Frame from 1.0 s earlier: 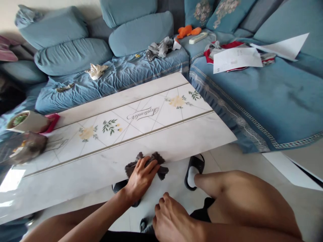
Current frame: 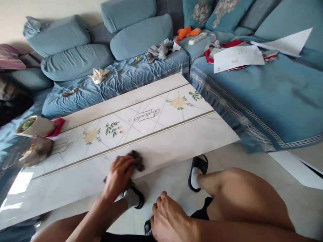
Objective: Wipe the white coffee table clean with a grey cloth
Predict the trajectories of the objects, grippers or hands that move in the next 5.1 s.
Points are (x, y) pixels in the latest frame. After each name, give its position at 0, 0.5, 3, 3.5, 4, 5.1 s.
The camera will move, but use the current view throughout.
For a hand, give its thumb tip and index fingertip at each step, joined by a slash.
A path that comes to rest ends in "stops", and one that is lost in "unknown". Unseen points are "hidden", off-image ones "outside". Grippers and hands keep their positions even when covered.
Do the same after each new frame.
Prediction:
dark grey cloth: (128, 166) (139, 166) (80, 185) (58, 190) (146, 157) (123, 150)
left hand: (130, 164)/(134, 160) (140, 168)/(146, 157) (86, 177)/(85, 172) (60, 185)/(62, 180) (152, 161)/(152, 157) (92, 142)/(86, 135)
right hand: (154, 225)/(158, 217) (161, 215)/(165, 213) unknown

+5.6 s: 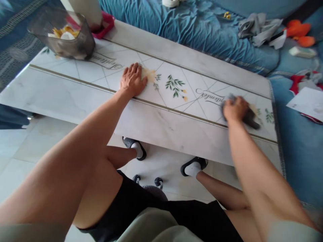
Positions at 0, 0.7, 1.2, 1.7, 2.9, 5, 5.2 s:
dark grey cloth: (239, 112) (262, 123) (212, 134) (227, 70) (253, 73) (281, 166) (265, 160)
left hand: (148, 78)/(143, 65) (146, 78)/(142, 67) (144, 78)/(142, 68) (145, 77)/(142, 69) (137, 79)/(134, 70) unknown
right hand: (229, 94)/(233, 95) (251, 106)/(258, 105) (201, 142)/(209, 125) (216, 61)/(221, 59) (241, 65)/(243, 67) (277, 155)/(280, 156) (259, 149)/(262, 147)

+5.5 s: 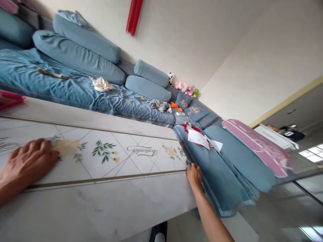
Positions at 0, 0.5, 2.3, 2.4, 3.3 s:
dark grey cloth: (192, 169) (122, 177) (116, 121) (95, 130) (90, 230)
right hand: (189, 166)/(191, 166) (115, 185)/(116, 176) (103, 122)/(104, 119) (82, 137)/(81, 130) (88, 225)/(94, 196)

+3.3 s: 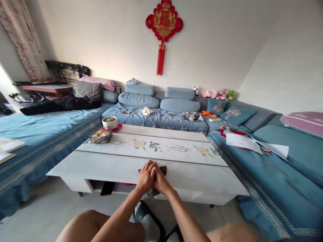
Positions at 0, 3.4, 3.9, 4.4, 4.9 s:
dark grey cloth: (155, 179) hidden (136, 150) (140, 169) (174, 158)
left hand: (154, 169)/(156, 163) (163, 172)/(164, 167) (135, 148)/(133, 146) (137, 174)/(142, 164) (175, 158)/(175, 152)

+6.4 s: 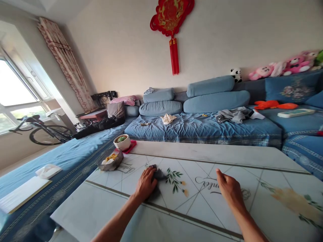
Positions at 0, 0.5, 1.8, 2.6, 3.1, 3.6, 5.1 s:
dark grey cloth: (154, 182) (185, 183) (174, 177) (176, 162) (162, 183) (190, 199) (144, 146)
left hand: (154, 181)/(157, 170) (183, 182)/(185, 169) (175, 174)/(173, 164) (177, 158)/(174, 155) (163, 181)/(164, 169) (190, 196)/(193, 178) (143, 145)/(142, 144)
right hand: (216, 169)/(221, 185) (215, 171)/(223, 185) (210, 175)/(216, 188) (210, 174)/(214, 187) stops

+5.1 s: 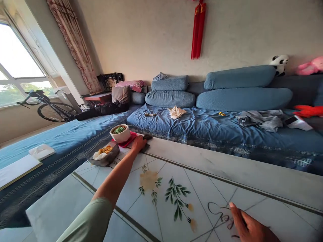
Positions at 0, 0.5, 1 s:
dark grey cloth: (144, 142) (196, 165) (140, 205)
left hand: (143, 140)/(142, 139) (196, 163)/(197, 157) (142, 204)/(153, 185)

